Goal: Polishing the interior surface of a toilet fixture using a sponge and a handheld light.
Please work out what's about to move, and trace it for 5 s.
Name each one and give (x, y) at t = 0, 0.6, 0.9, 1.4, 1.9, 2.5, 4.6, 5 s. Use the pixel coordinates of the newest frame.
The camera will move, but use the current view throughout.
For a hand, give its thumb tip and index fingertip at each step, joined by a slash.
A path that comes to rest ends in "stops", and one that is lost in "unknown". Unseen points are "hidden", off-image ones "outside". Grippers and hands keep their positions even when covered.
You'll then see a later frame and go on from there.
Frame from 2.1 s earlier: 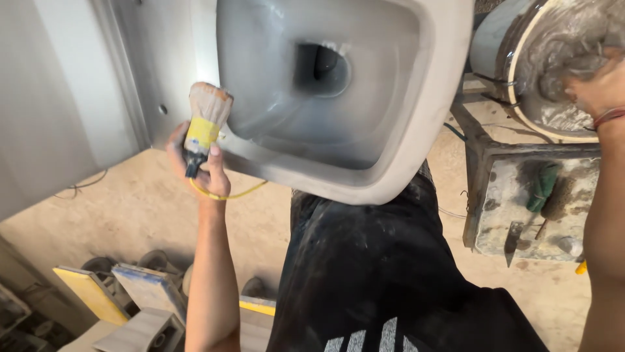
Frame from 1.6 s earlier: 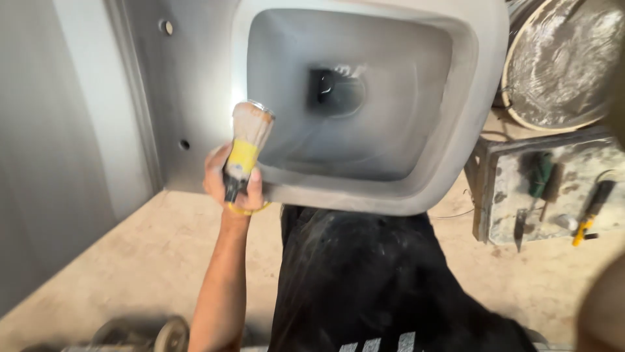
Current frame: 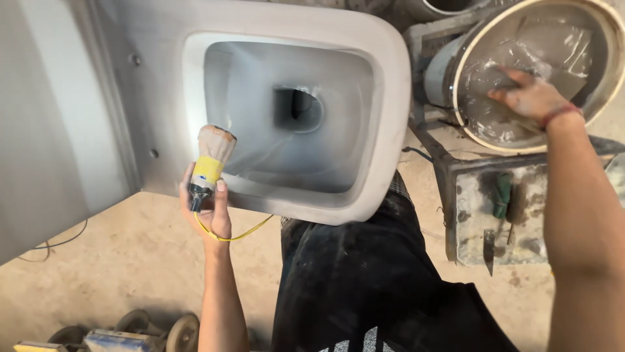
yellow-banded flashlight: (209, 166) (215, 155) (202, 160) (177, 157) (180, 157) (179, 165) (190, 124) (169, 115)
yellowish sponge: (508, 86) (338, 78) (256, 75) (257, 92) (259, 108) (242, 66) hidden hidden
left hand: (223, 181)/(197, 163) (222, 176)/(198, 153) (212, 179)/(187, 157) (180, 176)/(164, 156) (183, 180)/(168, 156) (184, 184)/(167, 163) (179, 145)/(173, 126) (161, 137)/(158, 116)
right hand: (497, 98)/(499, 90) (483, 130)/(504, 82) (263, 83)/(260, 53) (214, 150)/(211, 138) (265, 105)/(258, 102) (253, 83)/(237, 74) (288, 96)/(273, 77) (240, 169)/(237, 158)

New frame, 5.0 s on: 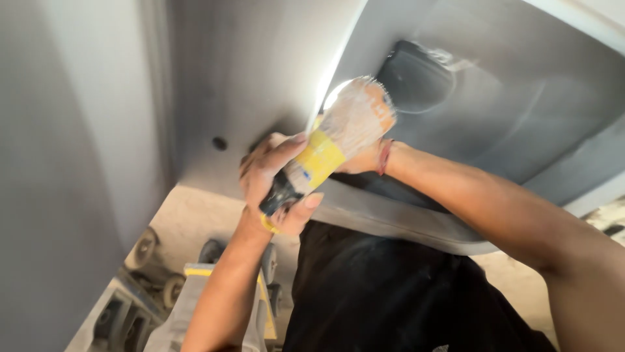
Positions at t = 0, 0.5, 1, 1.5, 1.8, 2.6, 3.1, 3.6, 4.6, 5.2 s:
yellow-banded flashlight: (327, 149) (318, 151) (306, 154) (335, 197) (383, 217) (375, 207) (375, 221) (398, 228) (385, 191) (308, 212)
yellowish sponge: hidden (427, 105) (463, 110) (499, 115) (394, 76) (424, 100) (368, 92) (406, 119) (624, 110) (431, 152)
grey ceramic toilet: (352, 88) (352, 88) (352, 88) (352, 88) (352, 88) (352, 88) (352, 88) (352, 88) (352, 88) (343, 98)
left hand: (319, 194)/(296, 140) (308, 198)/(283, 139) (307, 198)/(281, 145) (331, 228)/(315, 185) (374, 246)/(373, 204) (368, 234)/(366, 188) (372, 247)/(360, 205) (394, 247)/(388, 216) (374, 209)/(369, 194) (308, 226)/(281, 211)
right hand: (319, 163)/(313, 146) (442, 109)/(430, 93) (315, 157)/(318, 156) (513, 127)/(486, 93) (401, 71)/(383, 78) (444, 104)/(441, 80) (369, 88)/(371, 74) (411, 118)/(398, 101) (608, 115)/outside (436, 168)/(451, 131)

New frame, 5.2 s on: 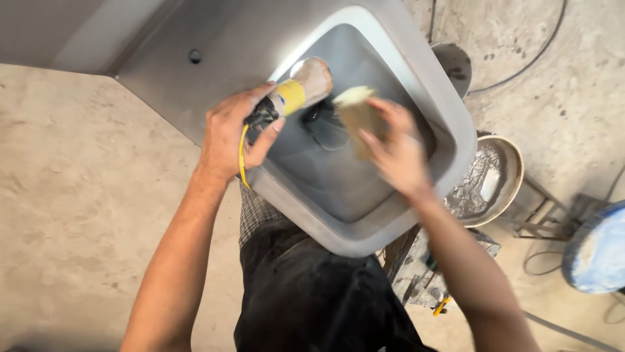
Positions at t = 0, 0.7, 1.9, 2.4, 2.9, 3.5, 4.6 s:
yellow-banded flashlight: (290, 95) (285, 77) (277, 92) (289, 99) (328, 162) (347, 171) (336, 148)
yellowish sponge: (358, 119) (309, 106) hidden hidden (502, 179) hidden hidden
green scouring pad: (435, 247) (435, 247) (435, 247) (435, 247) (435, 247) (443, 231) (498, 207)
grey ceramic toilet: (298, 93) (290, 85) (313, 94) (312, 96) (298, 89) stops
left hand: (280, 122)/(270, 87) (269, 105)/(265, 74) (270, 120)/(258, 87) (273, 120)/(269, 90) (327, 189)/(320, 165) (337, 190)/(346, 168) (326, 170)/(329, 140)
right hand: (361, 135)/(371, 100) (313, 101)/(315, 99) (314, 135)/(310, 128) (313, 141)/(316, 134) (517, 202)/(516, 186) (437, 236)/(451, 229) (503, 221)/(496, 205)

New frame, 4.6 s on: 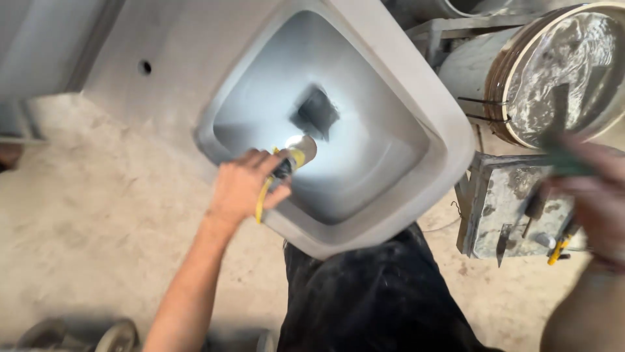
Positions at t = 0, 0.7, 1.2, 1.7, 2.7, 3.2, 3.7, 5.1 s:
yellow-banded flashlight: (295, 157) (256, 157) (262, 160) (255, 145) (246, 148) (237, 147) (234, 159) (250, 146)
left hand: (290, 185)/(284, 154) (253, 188)/(247, 162) (261, 197)/(252, 163) (257, 181)/(244, 151) (248, 178)/(236, 161) (252, 180)/(239, 149) (248, 182)/(232, 155) (255, 175)/(244, 146)
right hand: (565, 179)/(555, 154) (321, 122)/(320, 118) (318, 113)/(314, 109) (325, 126)/(324, 120) (323, 112)/(328, 116) (327, 103)/(331, 105) (337, 106)/(340, 106) (328, 123)/(329, 120)

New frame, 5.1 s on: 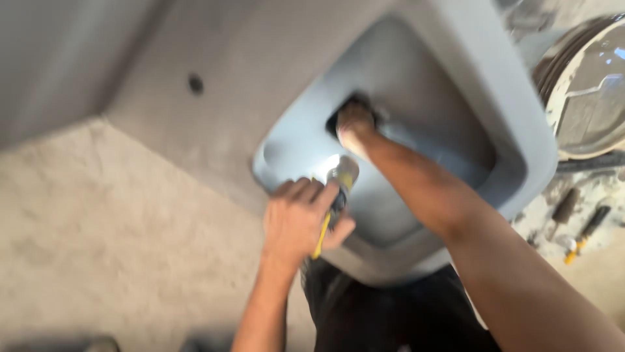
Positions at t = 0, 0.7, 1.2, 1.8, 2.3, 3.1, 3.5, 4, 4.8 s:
left hand: (347, 214)/(336, 183) (351, 217)/(336, 190) (345, 211)/(330, 194) (346, 215)/(332, 202) (346, 209)/(335, 189) (346, 214)/(331, 202) (348, 212)/(331, 197) (349, 219)/(343, 196) (345, 218)/(328, 192)

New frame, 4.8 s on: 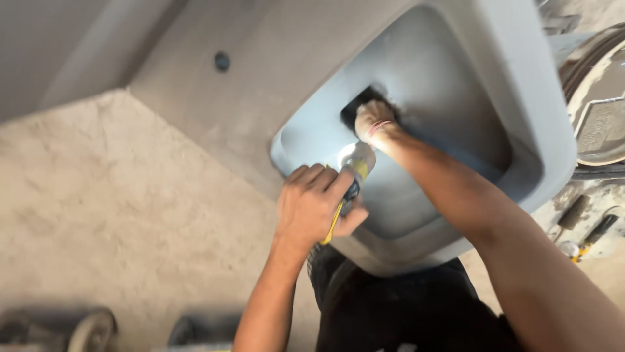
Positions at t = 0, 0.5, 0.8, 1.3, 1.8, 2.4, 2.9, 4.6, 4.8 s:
yellow-banded flashlight: (356, 169) (357, 165) (359, 169) (392, 177) (405, 173) (386, 167) (381, 173) (352, 151) (364, 144)
yellowish sponge: hidden hidden hidden hidden hidden (544, 110) outside (608, 99) (566, 101)
green scouring pad: hidden hidden hidden outside (542, 186) (530, 186) stops
left hand: (362, 204)/(347, 178) (359, 197)/(346, 186) (361, 195)/(351, 175) (391, 206)/(383, 179) (398, 193)/(398, 171) (382, 185)/(382, 159) (369, 193)/(369, 170) (355, 175)/(341, 159) (360, 170)/(355, 149)
right hand: (363, 119)/(363, 118) (364, 111)/(366, 113) (368, 104)/(370, 107) outside (536, 195)/(553, 174) (540, 127)/(539, 115) (599, 95)/(620, 86) outside (562, 115)/(594, 85)

